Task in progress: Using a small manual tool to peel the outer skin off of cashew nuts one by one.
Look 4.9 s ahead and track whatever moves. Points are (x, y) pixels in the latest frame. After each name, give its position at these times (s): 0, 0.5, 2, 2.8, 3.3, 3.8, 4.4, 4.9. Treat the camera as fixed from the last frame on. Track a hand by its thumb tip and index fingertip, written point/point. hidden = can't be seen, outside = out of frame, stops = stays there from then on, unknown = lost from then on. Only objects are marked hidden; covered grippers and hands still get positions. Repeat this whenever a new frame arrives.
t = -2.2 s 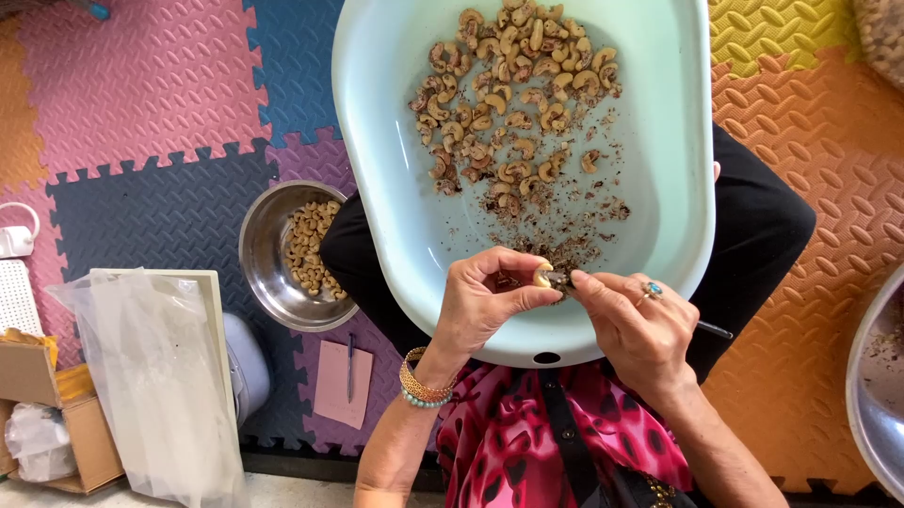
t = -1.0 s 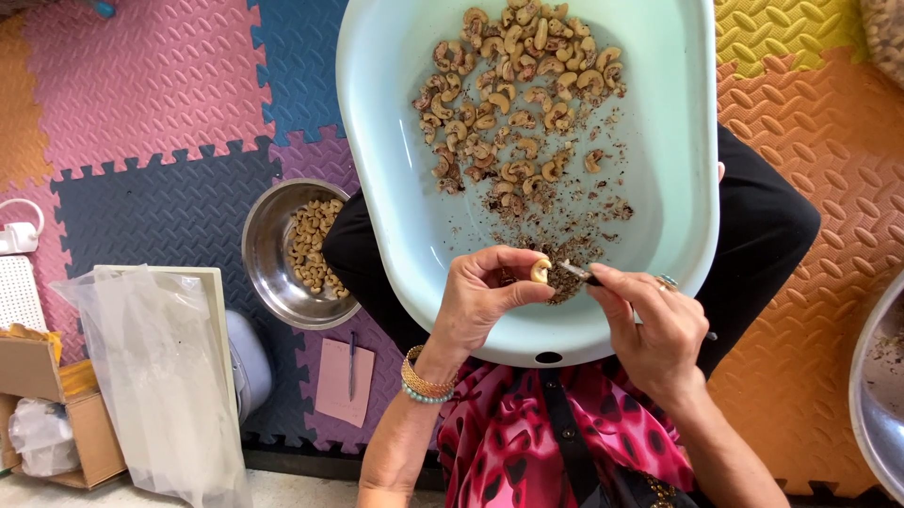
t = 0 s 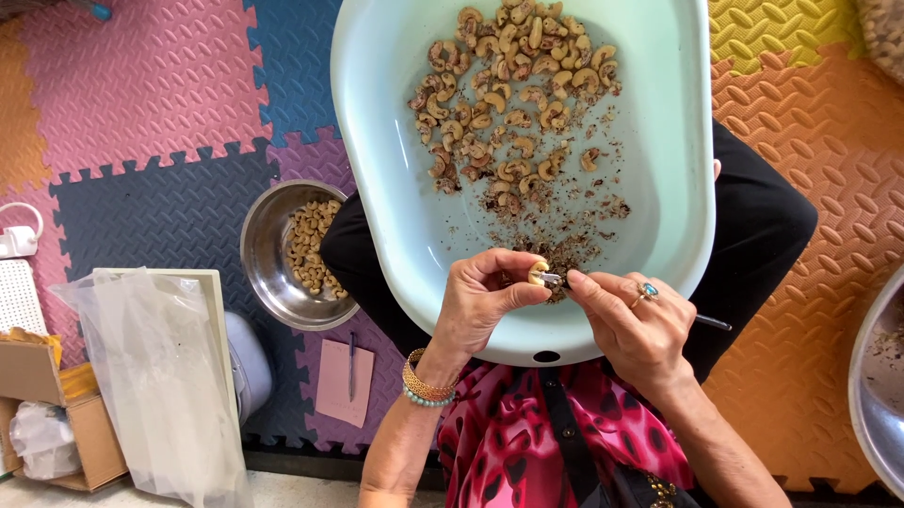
left hand: (548, 294)/(538, 260) (529, 273)/(534, 254) (528, 268)/(537, 250) (527, 269)/(535, 255) (537, 279)/(539, 255) (544, 284)/(541, 258) (554, 292)/(536, 261) (556, 294)/(537, 262)

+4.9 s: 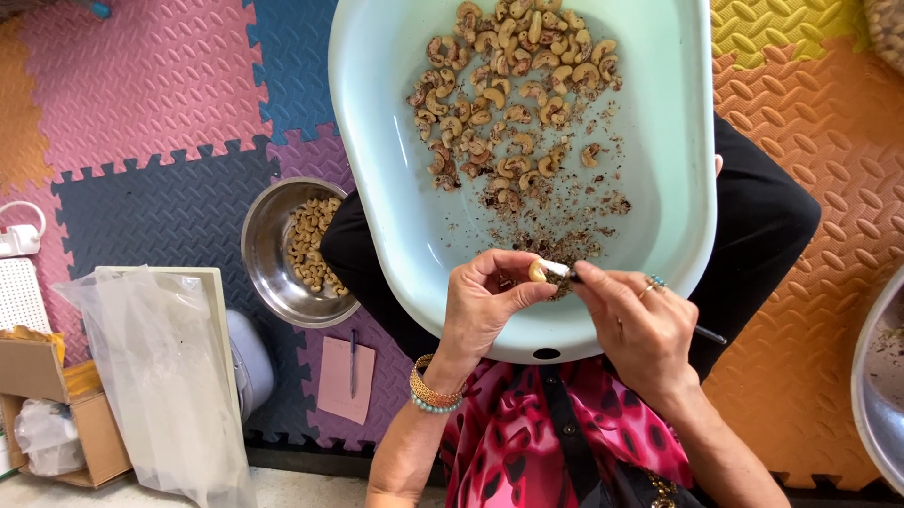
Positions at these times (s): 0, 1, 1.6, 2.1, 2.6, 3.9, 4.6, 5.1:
small black-handled peeling knife: (573, 274) (583, 269) (588, 276) (599, 260) (590, 258) (587, 270) stops
cashew nut: hidden hidden hidden (528, 182) (553, 232) (559, 250) stops
left hand: (557, 293)/(538, 261) (314, 262)/(247, 246) (490, 102)/(508, 94) (526, 190)/(532, 165) (550, 255)/(551, 214) (568, 279)/(569, 236) stops
right hand: (590, 278)/(582, 268) (595, 276)/(588, 262) (596, 282)/(590, 266) (610, 268)/(602, 254) (600, 264)/(593, 250) (598, 270)/(594, 258) (600, 277)/(593, 263) (599, 277)/(592, 264)

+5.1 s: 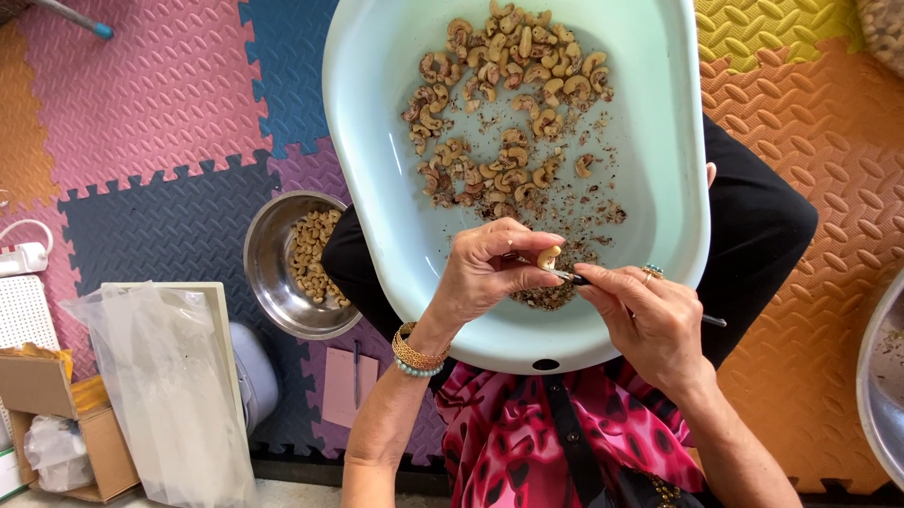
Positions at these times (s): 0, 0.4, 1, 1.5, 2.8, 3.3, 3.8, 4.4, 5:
small black-handled peeling knife: (578, 278) (573, 278) (565, 279) (561, 278) (560, 272) (564, 278) (560, 278) (555, 279) (574, 269)
cashew nut: (548, 257) (547, 261) (538, 264) (536, 263) (532, 259) (531, 260) (531, 262) (529, 267) (523, 261)
left hand: (556, 280)/(554, 239) (558, 287)/(552, 246) (545, 289)/(540, 247) (541, 288)/(535, 250) (549, 285)/(533, 247) (543, 284)/(532, 249) (542, 285)/(533, 246) (536, 287)/(527, 253) (516, 258)/(514, 247)
right hand: (590, 282)/(582, 269) (589, 276)/(582, 267) (583, 276)/(574, 265) (582, 275)/(568, 266) (577, 271)/(569, 263) (579, 277)/(571, 270) (576, 279)/(570, 272) (578, 278)/(564, 269) (582, 272)/(574, 261)

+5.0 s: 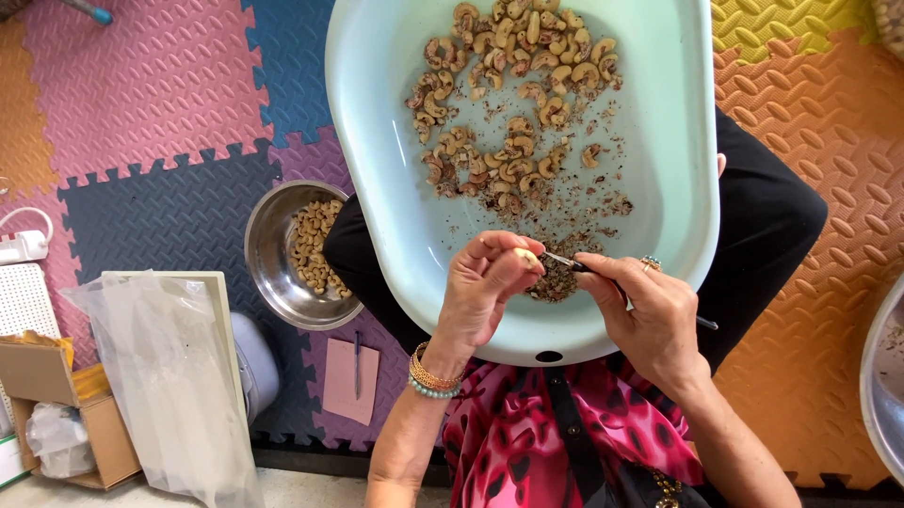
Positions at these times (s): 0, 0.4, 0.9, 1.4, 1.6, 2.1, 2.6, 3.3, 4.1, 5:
small black-handled peeling knife: (579, 267) (570, 268) (567, 277) (570, 283) (570, 283) (566, 287) (563, 286) stops
cashew nut: (527, 258) (536, 251) (541, 261) (543, 269) (542, 271) (538, 264) stops
left hand: (519, 255)/(517, 243) (526, 257)/(523, 239) (541, 287)/(539, 247) (540, 289)/(542, 255) (543, 291)/(543, 252) (545, 286)/(541, 249) (544, 290)/(538, 252) (543, 300)/(537, 261) (549, 296)/(539, 256) (548, 292)/(535, 253)
right hand: (587, 270)/(579, 259) (578, 272)/(568, 260) (574, 279)/(566, 267) (578, 284)/(568, 271) (580, 286)/(570, 272) (579, 288)/(569, 275) (580, 286)/(571, 274) (578, 284)/(569, 276) (582, 281)/(577, 269) (583, 278)/(572, 268)

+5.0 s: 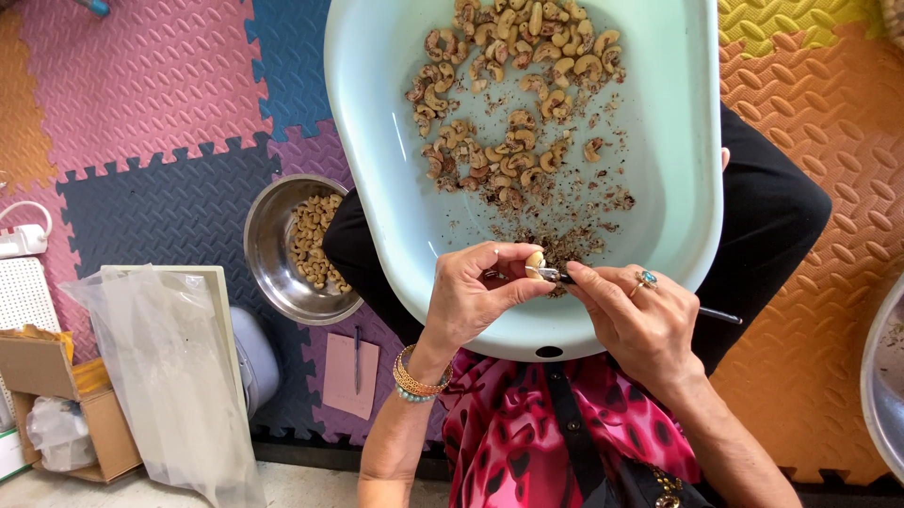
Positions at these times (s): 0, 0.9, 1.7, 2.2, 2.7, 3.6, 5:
cashew nut: (535, 264) (539, 264) (539, 263) (536, 266) (535, 265) (539, 268) (509, 259)
left hand: (549, 290)/(536, 250) (549, 289)/(548, 243) (550, 288)/(547, 245) (546, 289)/(547, 249) (543, 286)/(547, 249) (544, 288)/(552, 246) (489, 247)/(534, 249)

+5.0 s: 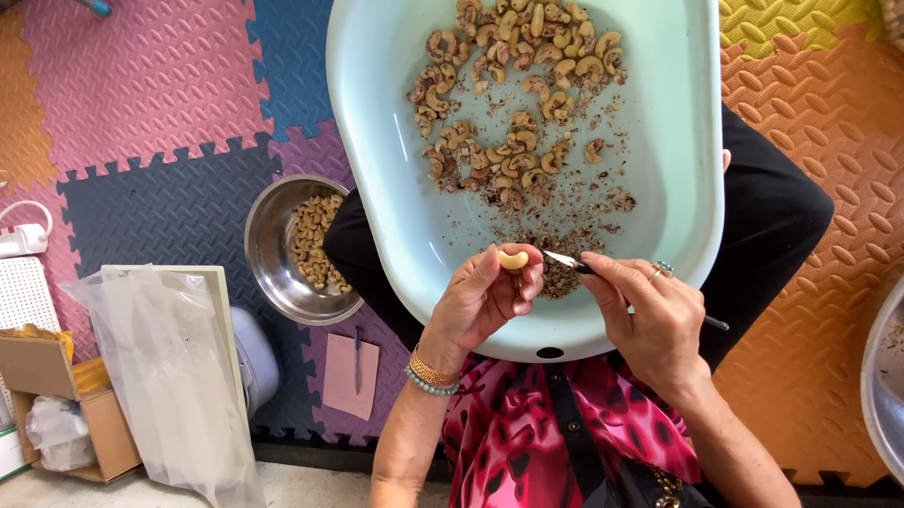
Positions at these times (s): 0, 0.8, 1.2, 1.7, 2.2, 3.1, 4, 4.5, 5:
small black-handled peeling knife: (582, 268) (596, 258) (600, 261) (598, 257) (582, 265) (575, 265) (579, 265) (577, 261) (585, 262)
cashew nut: hidden hidden hidden (538, 204) (550, 246) (546, 254) stops
left hand: (493, 247)/(538, 250) (392, 198)/(392, 179) (524, 145)/(537, 145) (527, 209)/(536, 190) (544, 268)/(548, 231) stops
right hand: (593, 268)/(586, 258) (610, 262)/(603, 250) (613, 264)/(606, 249) (607, 261)/(600, 248) (590, 268)/(582, 254) (589, 264)/(583, 256) (592, 269)/(585, 257) (591, 269)/(579, 258) (595, 267)/(579, 262)

